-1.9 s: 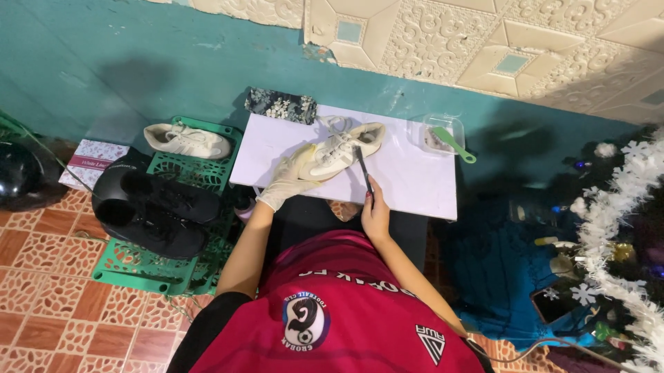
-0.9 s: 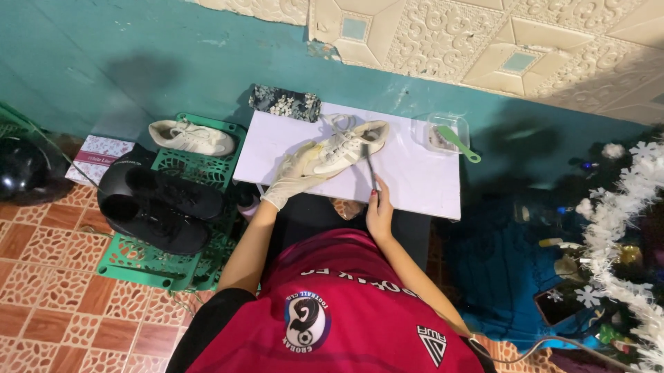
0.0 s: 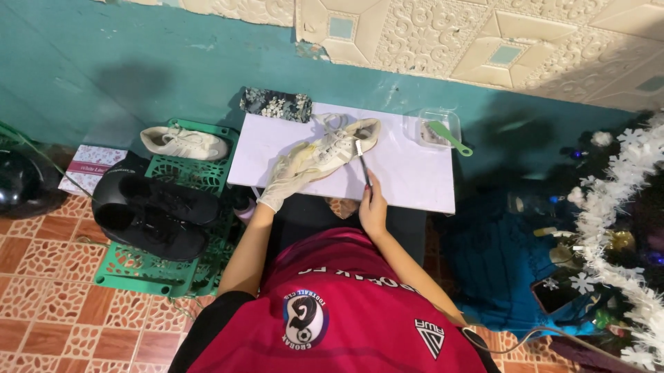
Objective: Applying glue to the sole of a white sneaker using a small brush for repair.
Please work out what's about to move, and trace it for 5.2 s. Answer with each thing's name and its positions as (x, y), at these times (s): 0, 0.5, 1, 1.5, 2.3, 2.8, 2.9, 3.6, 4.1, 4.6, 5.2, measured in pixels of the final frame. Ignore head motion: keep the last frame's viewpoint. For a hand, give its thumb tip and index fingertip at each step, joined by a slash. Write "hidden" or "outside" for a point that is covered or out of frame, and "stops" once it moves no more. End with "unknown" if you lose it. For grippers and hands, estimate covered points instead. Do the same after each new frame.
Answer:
small black brush: (363, 164) (358, 166) (342, 176) (343, 175) (348, 172) (341, 177) (336, 184) (341, 181) (340, 184) (342, 178) (343, 175)
left hand: (321, 173)/(314, 147) (320, 173)/(313, 146) (323, 183)/(315, 146) (325, 182)/(315, 145) (324, 182)/(316, 146) (325, 182)/(316, 145) (325, 181)/(316, 145) (321, 184)/(312, 150) (320, 191)/(308, 154) (320, 185)/(301, 144) (323, 184)/(307, 145)
right hand: (368, 188)/(369, 169) (363, 189)/(363, 171) (357, 194)/(351, 178) (356, 194)/(351, 180) (357, 198)/(353, 181) (355, 197)/(352, 191) (351, 199)/(350, 194) (355, 198)/(353, 193) (354, 201)/(351, 196) (354, 195)/(353, 190) (356, 195)/(355, 190)

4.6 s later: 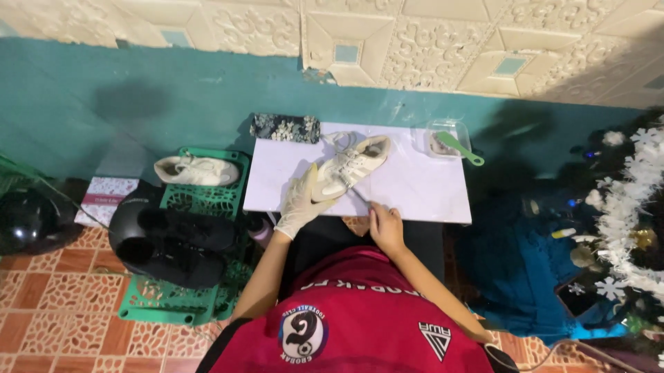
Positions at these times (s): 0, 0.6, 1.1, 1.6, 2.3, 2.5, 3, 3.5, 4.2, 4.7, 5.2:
white sneaker with gum sole: (351, 167) (353, 165) (353, 165) (350, 161) (362, 164) (364, 175) (347, 172) (349, 173) (333, 165) (333, 169) (334, 171)
small black brush: (358, 193) (359, 190) (357, 195) (360, 191) (383, 185) (383, 186) (370, 187) (362, 198) (349, 204) (357, 199) (348, 206)
left hand: (337, 202)/(316, 162) (340, 200)/(322, 162) (338, 201)/(322, 165) (346, 198)/(319, 169) (357, 166)/(355, 140) (365, 172)/(354, 165) (340, 177)/(337, 181) (340, 182)/(329, 183) (323, 176)/(318, 185) (317, 173)/(307, 182) (314, 175)/(306, 185)
right hand: (371, 210)/(369, 204) (373, 210)/(372, 204) (372, 211)/(370, 208) (374, 210)/(372, 206) (393, 205)/(387, 201) (392, 205)/(388, 201) (381, 208)/(379, 203) (374, 214)/(373, 206) (366, 220)/(366, 213) (372, 216)/(372, 210) (364, 222)/(365, 217)

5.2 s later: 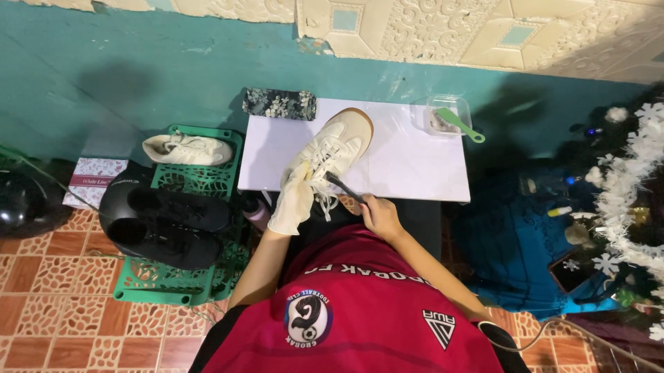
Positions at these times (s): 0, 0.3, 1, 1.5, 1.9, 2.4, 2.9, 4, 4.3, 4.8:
small black brush: (345, 189) (343, 188) (341, 196) (360, 180) (357, 178) (364, 171) (364, 170) (353, 171) stops
left hand: (310, 157)/(302, 167) (310, 161)/(306, 165) (317, 162)/(316, 164) (328, 167)/(317, 170) (337, 164)/(332, 160) (332, 165)/(328, 159) (333, 167)/(325, 166) (334, 158)/(322, 165) stops
right hand: (362, 204)/(362, 199) (362, 204)/(361, 199) (357, 205)/(357, 201) (371, 198)/(371, 193) (369, 196)/(369, 192) (374, 191)/(373, 191) (372, 192)/(370, 191) (370, 198)/(361, 175) stops

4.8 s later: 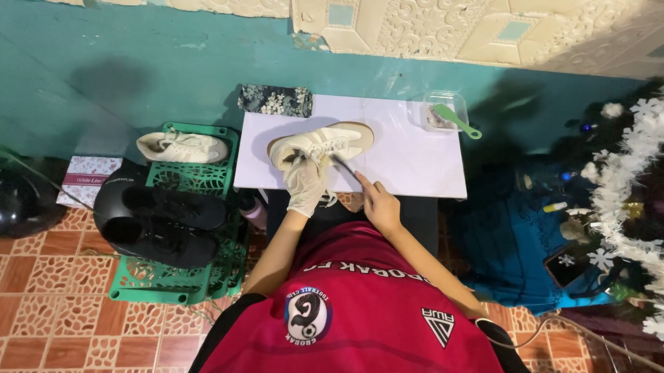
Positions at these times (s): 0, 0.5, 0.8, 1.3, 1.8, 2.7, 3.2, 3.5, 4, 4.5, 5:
white sneaker with gum sole: (321, 145) (319, 153) (320, 157) (320, 158) stops
small black brush: (348, 169) (357, 162) (361, 161) (354, 167) (357, 169) (347, 175) (353, 172) (346, 170) (344, 170) (346, 174) (350, 174)
left hand: (330, 157)/(319, 166) (330, 167)/(318, 166) (327, 172)/(318, 162) (329, 173)/(320, 161) (336, 181)/(318, 162) (324, 180)/(319, 182) (323, 175)/(316, 183) (325, 174)/(318, 175) stops
right hand: (367, 192)/(357, 173) (373, 188)/(364, 170) (375, 189)/(370, 169) (368, 191)/(362, 175) (367, 189)/(368, 181) (363, 193)/(360, 184) (365, 191)/(362, 182) (361, 189)/(358, 181) (360, 190)/(357, 177) (362, 192)/(358, 180) (367, 191)/(362, 182)

